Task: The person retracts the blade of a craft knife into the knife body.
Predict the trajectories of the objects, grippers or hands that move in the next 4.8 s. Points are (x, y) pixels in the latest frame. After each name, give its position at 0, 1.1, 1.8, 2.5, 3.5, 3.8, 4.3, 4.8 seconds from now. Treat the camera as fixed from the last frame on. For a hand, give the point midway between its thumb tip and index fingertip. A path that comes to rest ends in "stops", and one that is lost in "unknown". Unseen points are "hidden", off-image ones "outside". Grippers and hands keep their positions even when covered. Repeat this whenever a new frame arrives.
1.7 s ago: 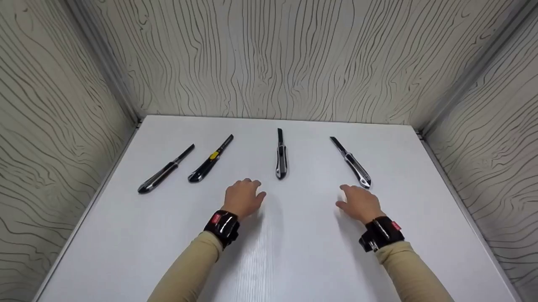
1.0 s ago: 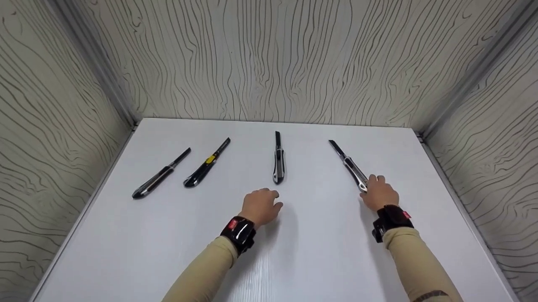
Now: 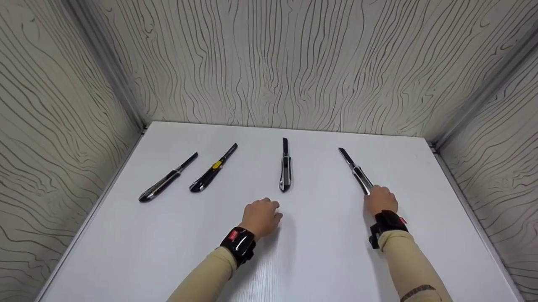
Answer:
silver and black craft knife: (361, 178) (351, 182) (315, 187) (307, 193) (306, 207) stops
left hand: (286, 218) (294, 211) (318, 204) (315, 209) (311, 220) (310, 218) (309, 231) (312, 237)
right hand: (376, 204) (367, 212) (334, 217) (321, 223) (313, 200) stops

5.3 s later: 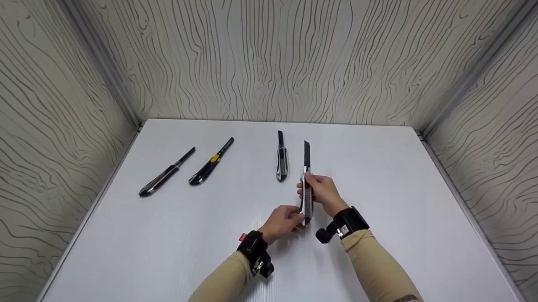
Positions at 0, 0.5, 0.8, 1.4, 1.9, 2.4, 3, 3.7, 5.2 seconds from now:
right hand: (310, 184) (307, 186) (307, 187) (308, 188) (306, 188) (307, 188) (307, 189) (304, 192) (304, 194)

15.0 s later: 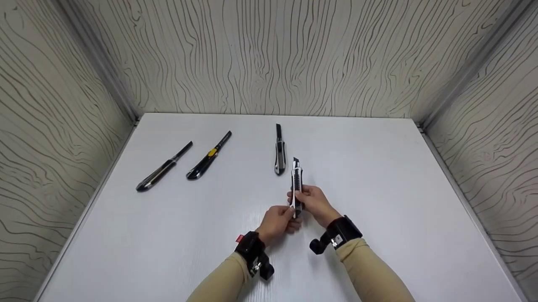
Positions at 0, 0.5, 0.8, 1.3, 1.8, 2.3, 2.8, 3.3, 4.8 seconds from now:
silver and black craft knife: (297, 189) (297, 189) (297, 189) (296, 189) (296, 189) (296, 189) (295, 188) (294, 188) (324, 186)
left hand: (304, 220) (304, 221) (304, 220) (304, 221) (303, 220) (304, 220) (302, 220) (301, 218) (329, 218)
right hand: (300, 199) (300, 199) (300, 199) (299, 200) (300, 199) (299, 199) (299, 200) (297, 202) (330, 200)

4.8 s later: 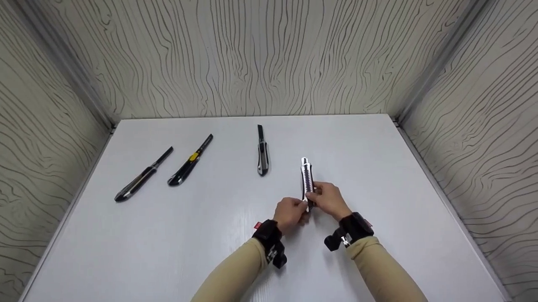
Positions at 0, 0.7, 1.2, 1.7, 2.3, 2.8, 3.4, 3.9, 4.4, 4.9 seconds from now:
silver and black craft knife: (307, 184) (328, 186) (333, 186) (336, 186) stops
left hand: (314, 215) (332, 217) (316, 211) (304, 210) (292, 209) (269, 196) (265, 176) (274, 174) stops
right hand: (314, 197) (335, 198) (342, 196) (344, 195) (348, 194) (317, 189) (289, 195) (290, 193) (292, 189) (294, 190)

